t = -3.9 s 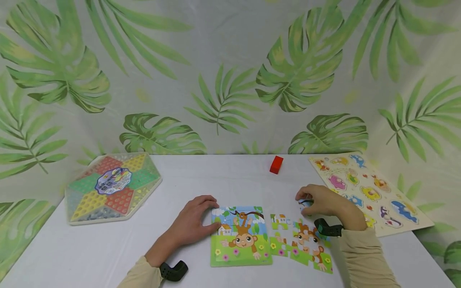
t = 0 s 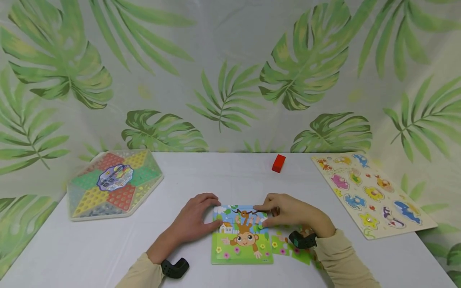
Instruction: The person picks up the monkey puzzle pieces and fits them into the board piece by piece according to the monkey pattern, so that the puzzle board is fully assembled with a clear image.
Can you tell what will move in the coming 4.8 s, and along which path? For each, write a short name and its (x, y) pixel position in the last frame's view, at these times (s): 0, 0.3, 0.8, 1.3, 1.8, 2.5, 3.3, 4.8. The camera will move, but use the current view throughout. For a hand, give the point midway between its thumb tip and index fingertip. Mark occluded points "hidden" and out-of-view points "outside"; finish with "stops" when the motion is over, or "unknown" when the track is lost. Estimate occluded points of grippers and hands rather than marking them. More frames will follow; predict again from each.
puzzle piece with sky and tree branch: (259, 216) (258, 216) (257, 216) (256, 215) (252, 210) (255, 211) (256, 214) hidden
right hand: (261, 216) (260, 216) (259, 215) (258, 214) (249, 210) (255, 209) (260, 212) (242, 217)

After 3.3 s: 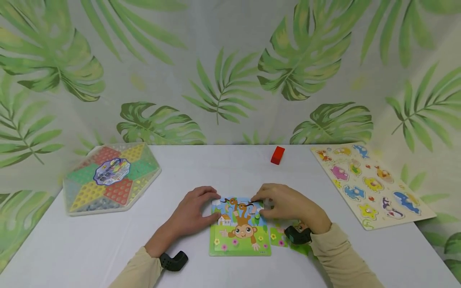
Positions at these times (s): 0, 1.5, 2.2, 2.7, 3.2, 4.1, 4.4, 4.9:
puzzle piece with small house: hidden hidden hidden hidden hidden (281, 212) (277, 212) (257, 216)
right hand: (259, 206) (241, 210) (241, 209) (249, 212) (252, 211) (280, 212) (277, 211) (259, 213)

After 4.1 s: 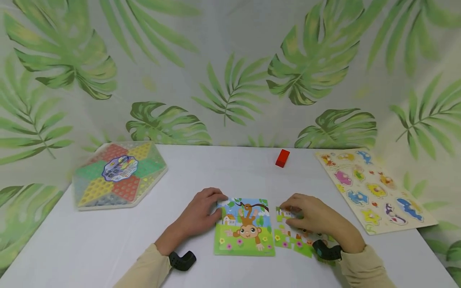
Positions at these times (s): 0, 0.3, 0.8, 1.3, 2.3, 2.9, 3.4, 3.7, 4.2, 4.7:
puzzle piece with small house: (285, 214) (282, 214) (262, 217) (247, 218) (229, 221) stops
right hand: (285, 214) (282, 213) (264, 214) (247, 218) (232, 225) (231, 227) (230, 224) (232, 224) (245, 220) (261, 219)

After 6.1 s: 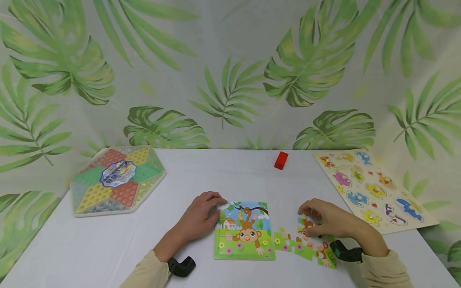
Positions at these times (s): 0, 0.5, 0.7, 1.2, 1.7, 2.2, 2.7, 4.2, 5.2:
puzzle piece with monkey's eye and forehead: (306, 226) (306, 227) (306, 227) (303, 227) (301, 227) (301, 225) (298, 226) (268, 224) (249, 228)
right hand: (302, 222) (303, 224) (302, 226) (300, 226) (298, 225) (298, 223) (297, 221) (269, 220) (251, 223)

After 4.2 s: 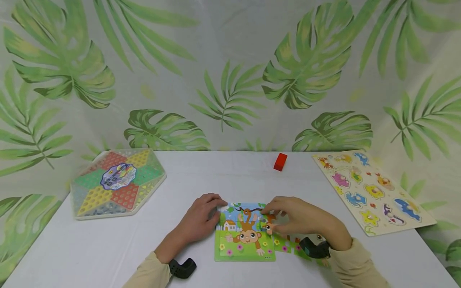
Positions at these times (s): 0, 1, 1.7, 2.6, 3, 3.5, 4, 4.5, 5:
puzzle piece with monkey's eye and forehead: (268, 225) (249, 229) (244, 228) stops
right hand: (269, 221) (251, 224) (247, 230) (246, 231) (246, 231) (246, 232) (247, 230) (259, 226) (275, 226)

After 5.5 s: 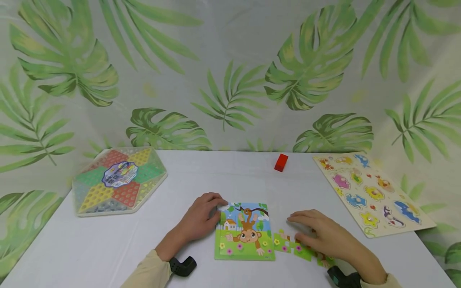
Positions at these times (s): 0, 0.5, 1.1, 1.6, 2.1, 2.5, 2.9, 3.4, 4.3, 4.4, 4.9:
right hand: (292, 227) (310, 225) (321, 229) stops

